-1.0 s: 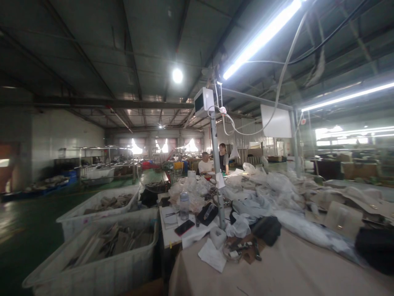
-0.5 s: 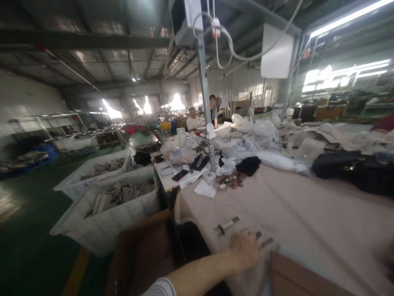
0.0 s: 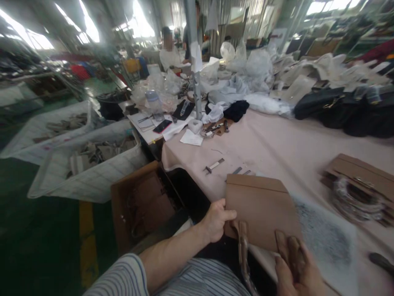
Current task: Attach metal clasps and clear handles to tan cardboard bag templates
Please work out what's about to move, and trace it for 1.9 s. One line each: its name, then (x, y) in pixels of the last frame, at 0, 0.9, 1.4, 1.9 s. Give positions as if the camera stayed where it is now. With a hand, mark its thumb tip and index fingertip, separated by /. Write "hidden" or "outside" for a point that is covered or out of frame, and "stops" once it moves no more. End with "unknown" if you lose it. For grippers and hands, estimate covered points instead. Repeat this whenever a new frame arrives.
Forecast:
tan bag panel with clasp and wrapped handle: (262, 214) (264, 191) (271, 205) (273, 205)
left hand: (241, 216)/(239, 205) (243, 193)/(243, 188) (232, 174)/(227, 172) (244, 178)/(241, 175)

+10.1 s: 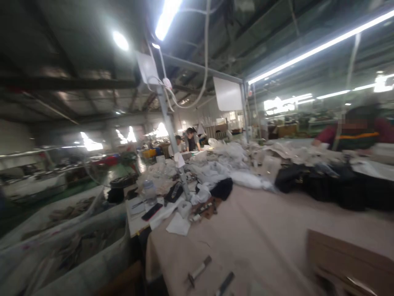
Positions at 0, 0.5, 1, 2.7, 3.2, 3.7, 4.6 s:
tan bag panel with clasp and wrapped handle: (351, 267) (351, 267) outside outside outside outside hidden
T-shaped metal tool: (199, 271) (199, 271) (199, 271) hidden outside outside outside

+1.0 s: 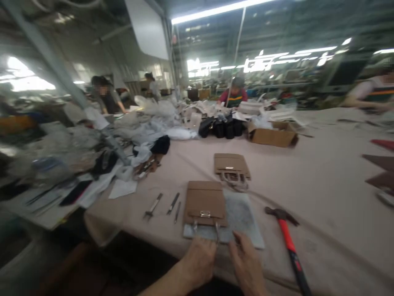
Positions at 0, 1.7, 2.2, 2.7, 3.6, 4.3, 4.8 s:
tan bag panel with clasp and wrapped handle: (206, 204) (209, 210) (210, 212) (210, 214) hidden (216, 225) (214, 225)
T-shaped metal tool: (153, 206) hidden (183, 208) (184, 211) (183, 212) (184, 216) (181, 219)
right hand: (230, 240)/(230, 232) (215, 236)/(215, 239) unknown

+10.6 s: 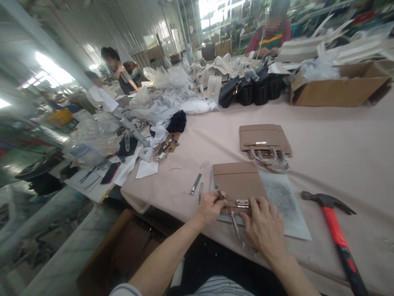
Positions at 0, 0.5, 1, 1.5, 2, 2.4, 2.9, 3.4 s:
tan bag panel with clasp and wrapped handle: (239, 187) (240, 190) (240, 202) (243, 202) (244, 200) (245, 199) (239, 196) (234, 197)
T-shaped metal tool: (220, 194) (227, 185) (238, 193) (240, 193) (236, 191) (240, 193) (246, 198) (237, 194)
left hand: (224, 199)/(225, 197) (237, 191)/(238, 191) (246, 200)/(247, 202) (251, 199)/(251, 201) (246, 197)/(247, 200) (253, 203)/(252, 202) (255, 207)/(257, 204) (245, 201)/(247, 199)
right hand: (245, 209)/(250, 199) (264, 231)/(268, 224) (259, 229)/(254, 240) (254, 224)/(254, 223) (255, 227)/(250, 220) (256, 224)/(252, 220) (254, 222)/(251, 222) (250, 222)/(244, 222)

